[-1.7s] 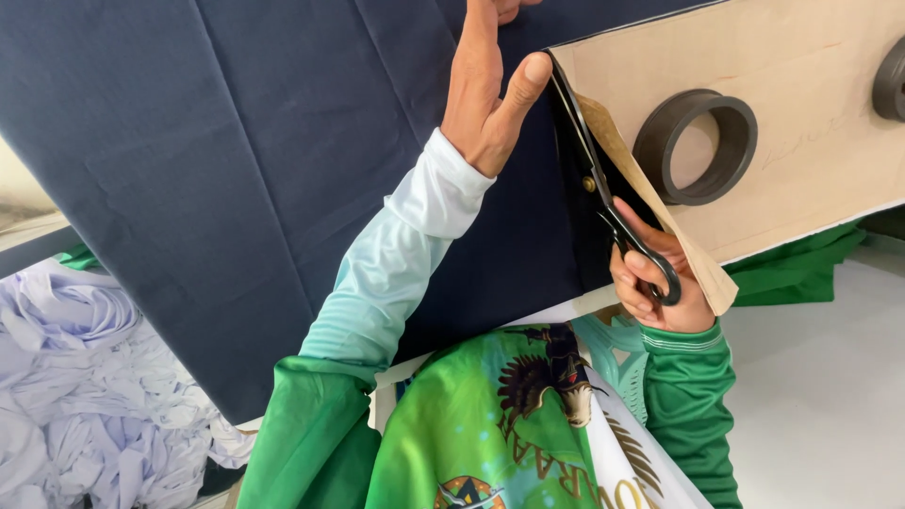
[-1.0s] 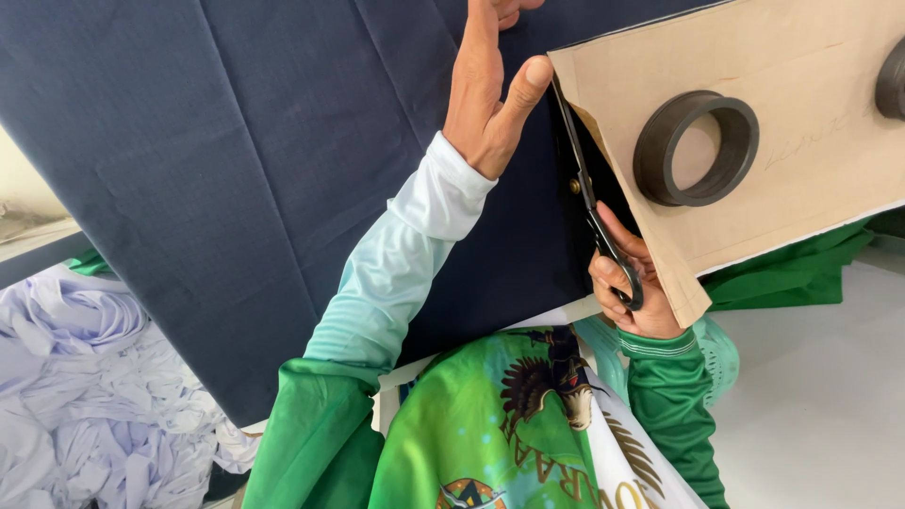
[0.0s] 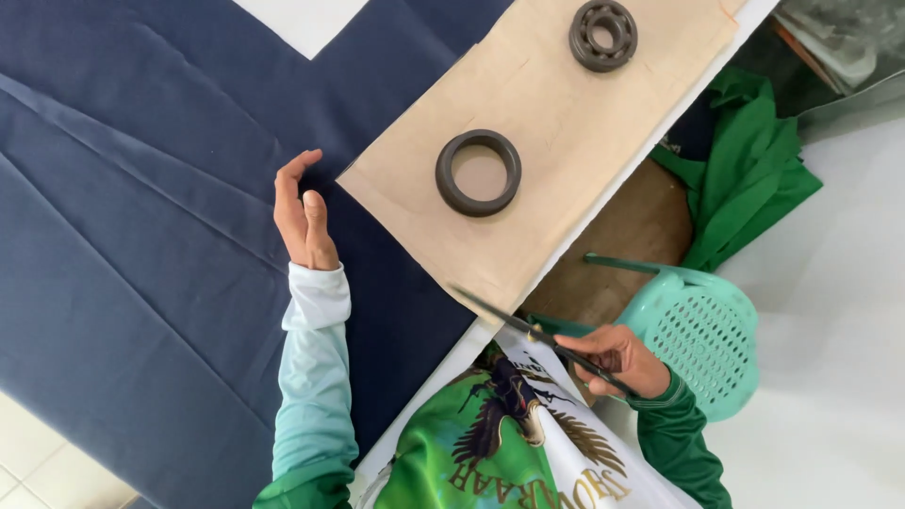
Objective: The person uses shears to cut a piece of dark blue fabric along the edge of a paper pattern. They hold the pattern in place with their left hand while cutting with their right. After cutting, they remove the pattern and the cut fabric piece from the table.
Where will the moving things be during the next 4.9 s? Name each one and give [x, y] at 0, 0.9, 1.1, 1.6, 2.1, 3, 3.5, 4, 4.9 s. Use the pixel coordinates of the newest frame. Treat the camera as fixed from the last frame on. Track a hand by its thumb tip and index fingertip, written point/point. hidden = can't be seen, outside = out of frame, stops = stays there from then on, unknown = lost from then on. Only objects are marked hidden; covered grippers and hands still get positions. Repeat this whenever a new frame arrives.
black-handled tailor's shears: [537, 334] [587, 113] [566, 107] [561, 116] [566, 110] stops
left hand: [307, 195]/[314, 155] [356, 181]/[342, 162] [356, 171]/[340, 164] [340, 174]/[335, 175] [338, 171]/[337, 172] [356, 153]/[339, 165] [352, 175]/[340, 175] [356, 164]/[345, 176] [351, 165]/[349, 160]
right hand: [585, 390]/[557, 341] [596, 167]/[598, 132] [576, 162]/[577, 127] [571, 168]/[572, 140] [578, 165]/[575, 144] outside outside unknown

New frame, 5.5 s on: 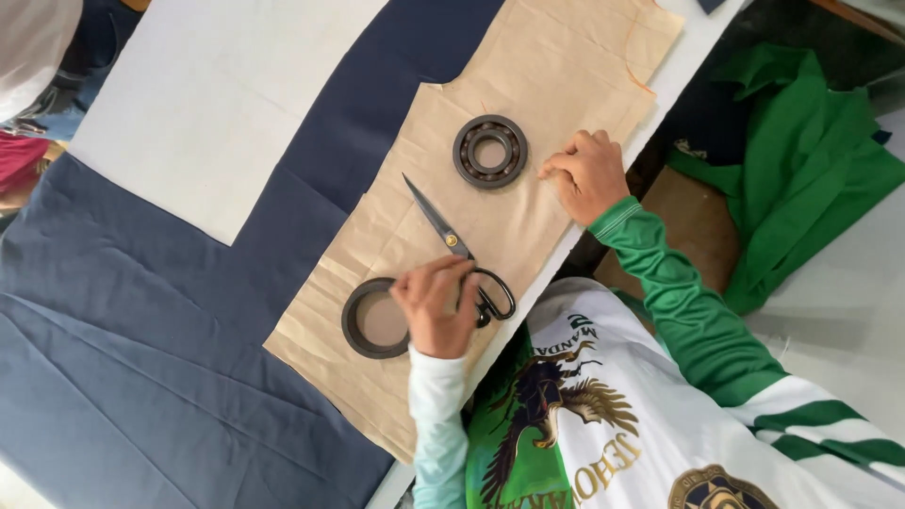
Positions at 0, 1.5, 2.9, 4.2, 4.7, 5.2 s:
ball bearing weight: [489, 151] [489, 151] outside outside stops
left hand: [471, 275]/[469, 268] [547, 215]/[526, 198] [533, 212]/[466, 169] [551, 196]/[527, 181] [492, 269]/[481, 266] [406, 430]/[422, 450]
right hand: [565, 171]/[550, 177] [592, 83]/[582, 72] outside outside unknown

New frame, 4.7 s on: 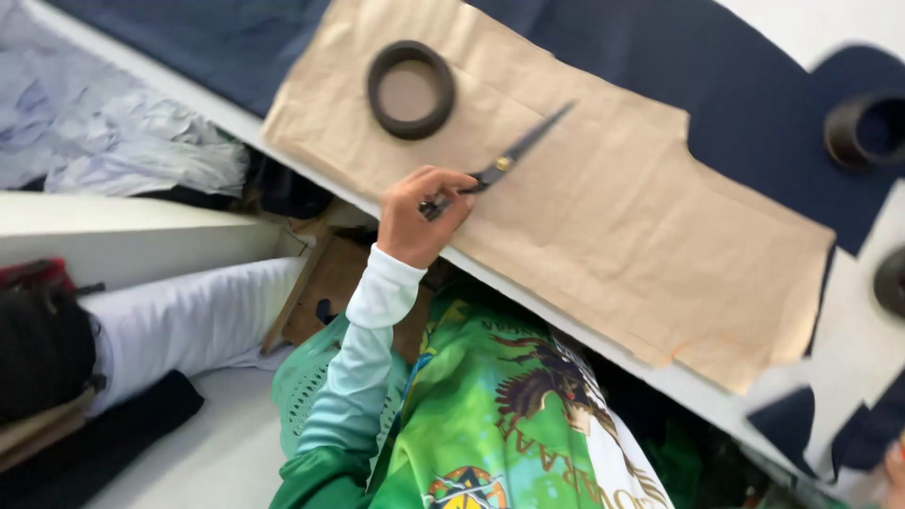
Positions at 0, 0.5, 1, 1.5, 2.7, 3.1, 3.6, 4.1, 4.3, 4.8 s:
brown paper pattern: [552, 191] [547, 178] [517, 164] [524, 159] [454, 142] [431, 123] [428, 115] [334, 113] [337, 92] [506, 130]
cut dark blue fabric piece: hidden hidden [223, 40] [223, 40] [322, 65] [308, 98] [308, 98] hidden hidden hidden
orange tailor's chalk: [900, 388] [873, 327] [390, 47] [321, 102] [308, 112] [282, 101] [299, 99] [310, 71] [433, 93] [441, 80]
left hand: [471, 199]/[473, 184] [291, 120]/[273, 141] [382, 153]/[375, 154] [299, 146]/[289, 141] [316, 152]/[283, 100] [290, 128]/[271, 107] [302, 137]/[276, 111] [305, 142]/[281, 129] [287, 139]/[277, 132] [344, 149]/[342, 125]

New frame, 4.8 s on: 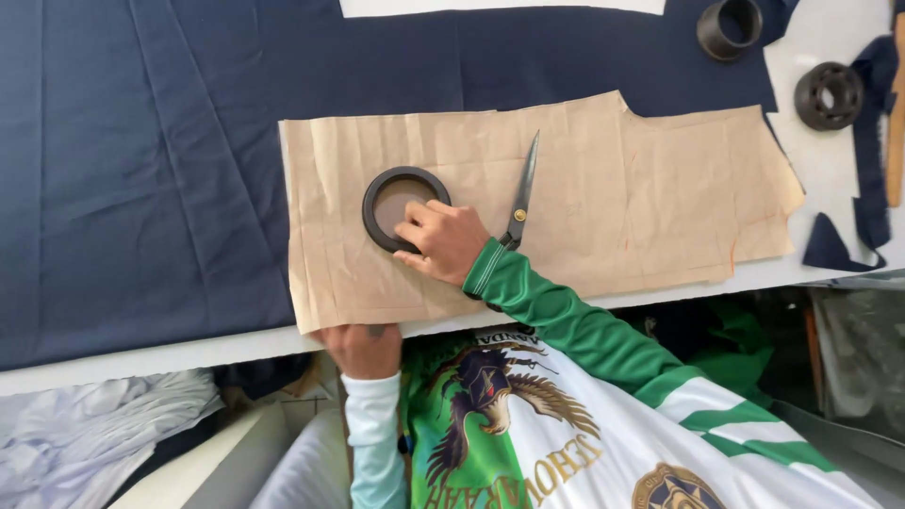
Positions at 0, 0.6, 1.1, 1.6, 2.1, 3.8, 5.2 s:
black-handled tailor's shears: [518, 221] [518, 221] [518, 221] [518, 221] [527, 224] [627, 61] [627, 61]
brown paper pattern: [552, 205] [553, 200] [518, 184] [502, 170] [548, 184] [573, 203] hidden
large metal ring weight: [406, 209] [418, 173] [458, 13] [465, 32] stops
orange tailor's chalk: [461, 202] [463, 184] [464, 55] [535, 99] [544, 196] [643, 6] hidden
left hand: [378, 306]/[368, 289] [390, 299]/[368, 282] [376, 292]/[364, 272] [366, 288]/[354, 281] [396, 289]/[374, 283] [386, 321]/[353, 294] unknown
right hand: [401, 255]/[406, 235] [420, 186]/[435, 193] [429, 42]/[460, 44] [502, 95]/[531, 105] [528, 196]/[546, 216] [684, 66]/[695, 60] [760, 227]/[780, 210]

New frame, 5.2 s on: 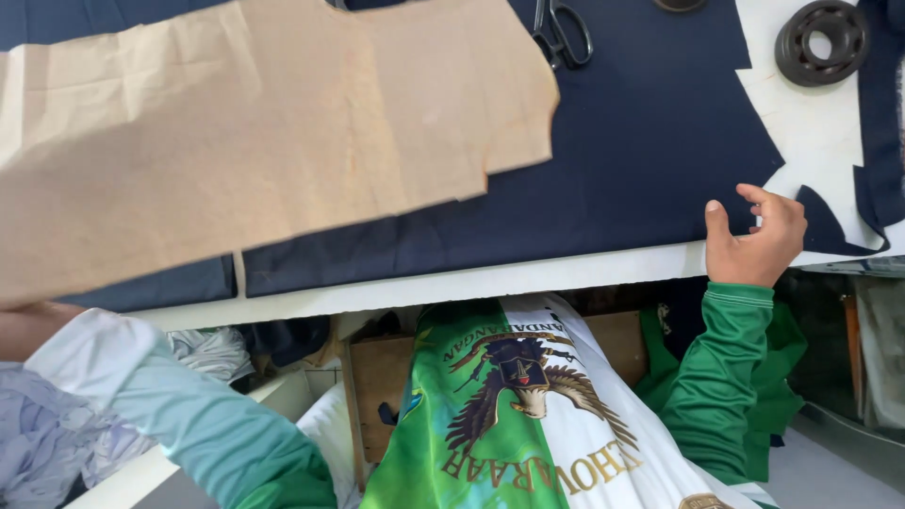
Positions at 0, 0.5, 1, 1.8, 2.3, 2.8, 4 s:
cut dark blue fabric piece: [594, 177] [594, 177] [513, 178] [554, 201] [598, 207] [508, 189] [503, 199]
right hand: [714, 208]/[737, 187] [715, 231]/[738, 219] [732, 217]/[760, 234] [814, 247]/[824, 246] [702, 177]/[740, 151] [471, 265]/[475, 240] [625, 259]/[634, 232]

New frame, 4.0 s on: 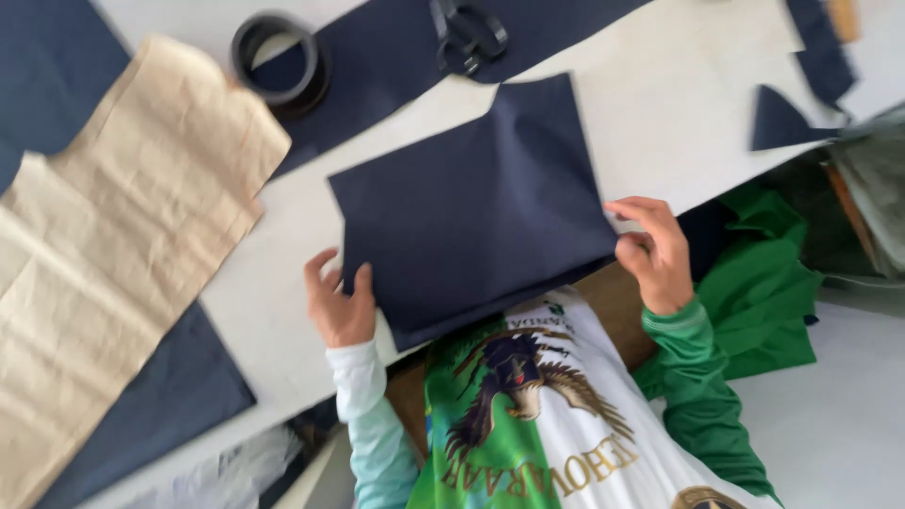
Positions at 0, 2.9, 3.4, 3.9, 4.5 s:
cut dark blue fabric piece: [474, 212] outside hidden hidden hidden
right hand: [611, 232]/[610, 202] outside unknown

